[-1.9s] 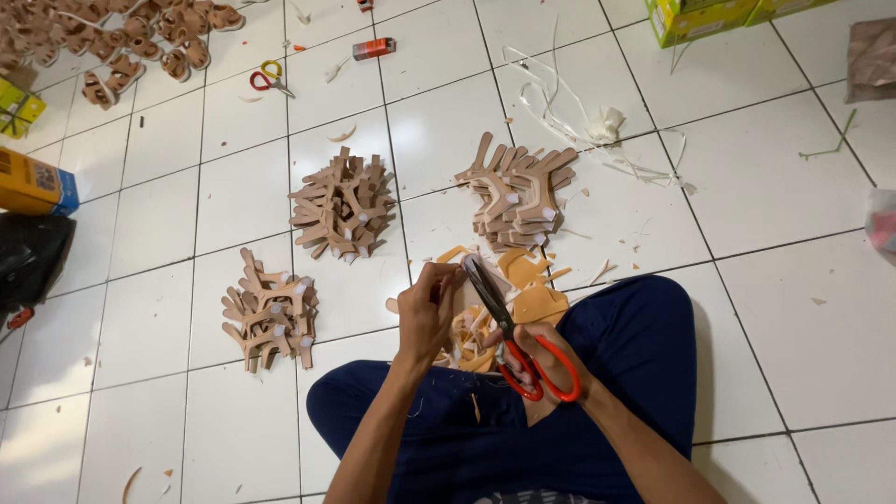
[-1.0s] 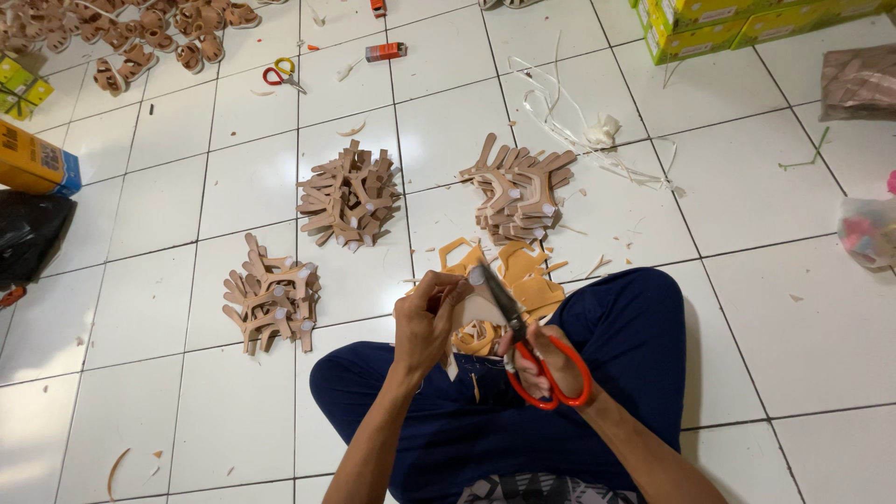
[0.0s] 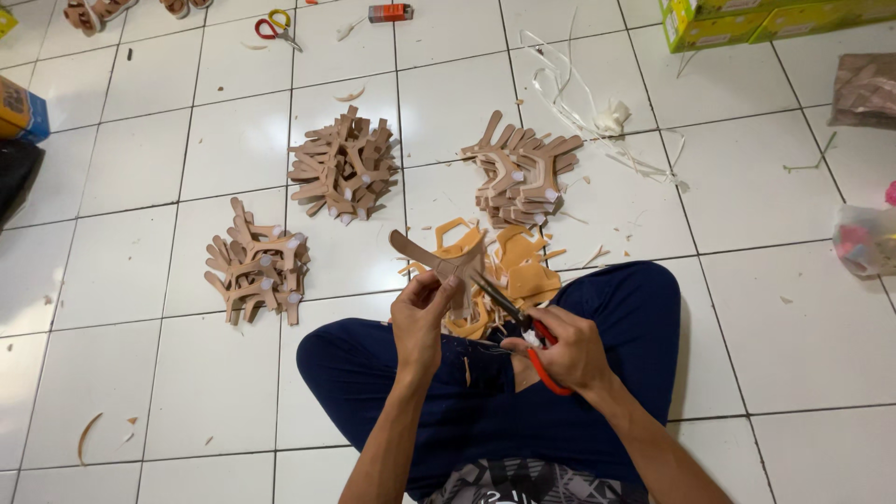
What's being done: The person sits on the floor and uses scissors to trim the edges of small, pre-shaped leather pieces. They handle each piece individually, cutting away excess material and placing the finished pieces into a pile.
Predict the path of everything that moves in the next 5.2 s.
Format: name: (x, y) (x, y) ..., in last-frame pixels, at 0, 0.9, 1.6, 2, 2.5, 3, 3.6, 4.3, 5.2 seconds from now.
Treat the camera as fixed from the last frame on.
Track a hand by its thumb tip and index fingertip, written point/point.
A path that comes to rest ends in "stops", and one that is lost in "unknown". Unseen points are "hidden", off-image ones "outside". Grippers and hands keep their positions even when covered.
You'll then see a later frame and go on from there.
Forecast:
large red-handled scissors: (525, 323) (550, 286) (537, 300) (526, 312) (560, 297) (522, 343) (549, 318) (528, 345) (569, 305)
tan leather sandal piece: (454, 266) (499, 261) (494, 271) (476, 280) (472, 276) (458, 252) (461, 267) (469, 269) (492, 299)
left hand: (453, 284)/(452, 276) (496, 309)/(494, 296) (497, 296)/(496, 288) (488, 299)/(493, 294) (464, 285)/(470, 284) (454, 264)/(457, 263) (456, 278)/(459, 277) (466, 281)/(470, 281) (487, 304)/(493, 309)
right hand: (506, 348)/(527, 310) (530, 302)/(527, 292) (510, 309)/(520, 289) (507, 317)/(517, 296) (530, 306)/(540, 289) (533, 330)/(511, 364) (545, 326)/(531, 339) (545, 329)/(516, 362) (541, 315)/(546, 307)

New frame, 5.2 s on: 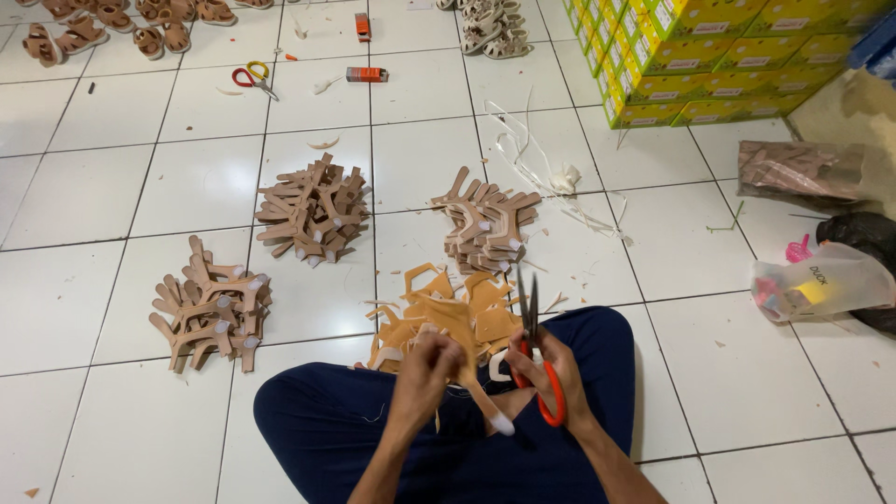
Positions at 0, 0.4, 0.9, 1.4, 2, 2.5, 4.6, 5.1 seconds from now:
large red-handled scissors: (533, 349) (525, 331) (511, 341) (504, 346) (487, 352) (492, 389) hidden hidden
tan leather sandal piece: (459, 343) (484, 356) (481, 365) (475, 363) (473, 374) (446, 368) hidden hidden
left hand: (455, 348)/(460, 354) (484, 362)/(481, 365) (441, 327)/(442, 334) (467, 337)/(450, 308) (459, 338)/(459, 333) (437, 329)/(442, 329) unknown
right hand: (508, 358)/(511, 350) (495, 344)/(503, 327) (486, 350)/(495, 326) (484, 352)/(493, 326) (473, 358)/(483, 330) (493, 394)/(481, 399) unknown

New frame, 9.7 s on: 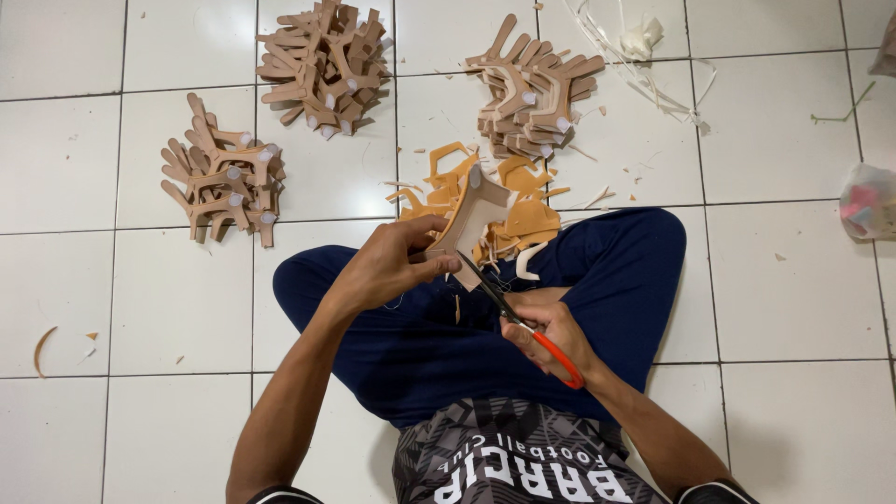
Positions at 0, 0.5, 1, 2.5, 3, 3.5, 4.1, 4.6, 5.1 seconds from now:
large red-handled scissors: (512, 316) (509, 318) (510, 316) (513, 306) (510, 290) (520, 296) (514, 309) (516, 311) (515, 317)
tan leather sandal piece: (465, 231) (463, 230) (469, 240) (499, 255) (482, 258) (452, 264) (446, 263) (457, 263) (466, 276)
left hand: (461, 268)/(455, 238) (451, 253)/(453, 223) (474, 268)/(451, 223) (470, 250)/(467, 248) (449, 229)/(450, 226) (457, 242)/(446, 243) (460, 271)/(445, 240) (450, 255)/(443, 249) (463, 268)/(460, 259)
right hand: (506, 331)/(510, 344) (507, 326)/(496, 334) (511, 314)/(497, 334) (513, 304)/(490, 310) (516, 302)/(496, 307) (517, 306)/(510, 319) (515, 326)/(507, 332) (514, 329)/(518, 345) (517, 322)/(512, 340)

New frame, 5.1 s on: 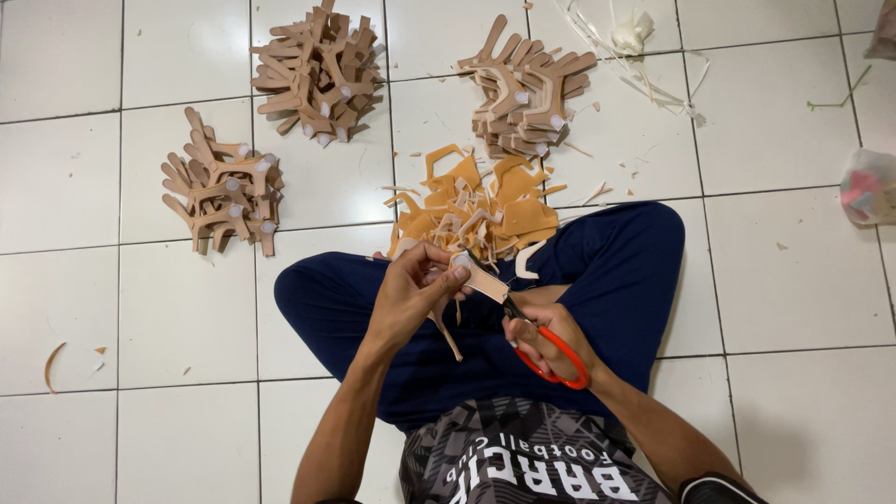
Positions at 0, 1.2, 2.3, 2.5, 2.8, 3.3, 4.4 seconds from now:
large red-handled scissors: (517, 316) (550, 214) (526, 192) (490, 178) (474, 125) (484, 142) (581, 138)
tan leather sandal piece: (466, 277) (320, 78) hidden hidden hidden hidden hidden
tan leather sandal piece: hidden hidden (417, 89) (421, 106) (442, 110) (333, 219) (423, 102)
tan leather sandal piece: hidden hidden (460, 112) (460, 112) (460, 112) (460, 112) (526, 118)
left hand: (462, 269)/(460, 260) (334, 147)/(326, 126) (417, 81)/(418, 76) (417, 97)/(422, 97) (430, 110)/(435, 103) (357, 217)/(348, 210) (414, 86)/(407, 96)
right hand: (519, 321)/(515, 339) (547, 211)/(535, 232) (511, 177)/(509, 194) (470, 166)/(484, 144) (450, 109)/(463, 84) (456, 134)/(479, 136) (559, 138)/(569, 126)

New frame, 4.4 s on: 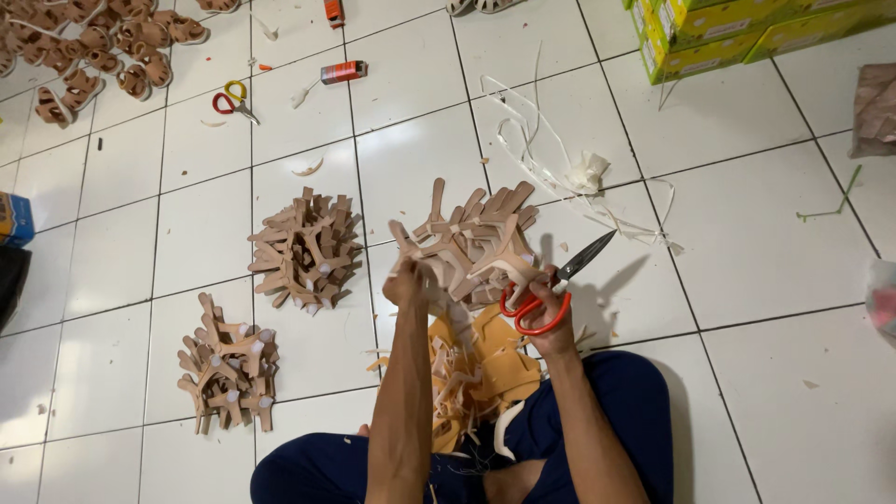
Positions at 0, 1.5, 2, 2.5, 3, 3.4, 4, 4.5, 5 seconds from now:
large red-handled scissors: (556, 279) (470, 367) (478, 453) (505, 421) (541, 365) (510, 436) (512, 435) (504, 400) (506, 400)
tan leather sandal piece: (407, 249) (443, 376) (399, 420) (425, 420) (458, 391) (413, 384) (424, 393) (439, 379) (447, 399)
tan leather sandal piece: (505, 253) (498, 233) stops
left hand: (396, 239)/(393, 246) (426, 381)/(424, 372) (394, 399)/(388, 394) (410, 409)/(407, 401) (429, 410)/(444, 385) (414, 406)/(416, 390) (428, 411)/(430, 398) (448, 439)/(436, 424) (446, 416)/(450, 412)
right hand: (533, 281)/(542, 267) (454, 381)/(460, 353) (490, 458)/(472, 472) (492, 437)/(485, 432) (507, 383)/(511, 360) (494, 463)/(514, 420) (494, 460)/(513, 416) (470, 427)/(482, 405) (475, 426)/(486, 401)

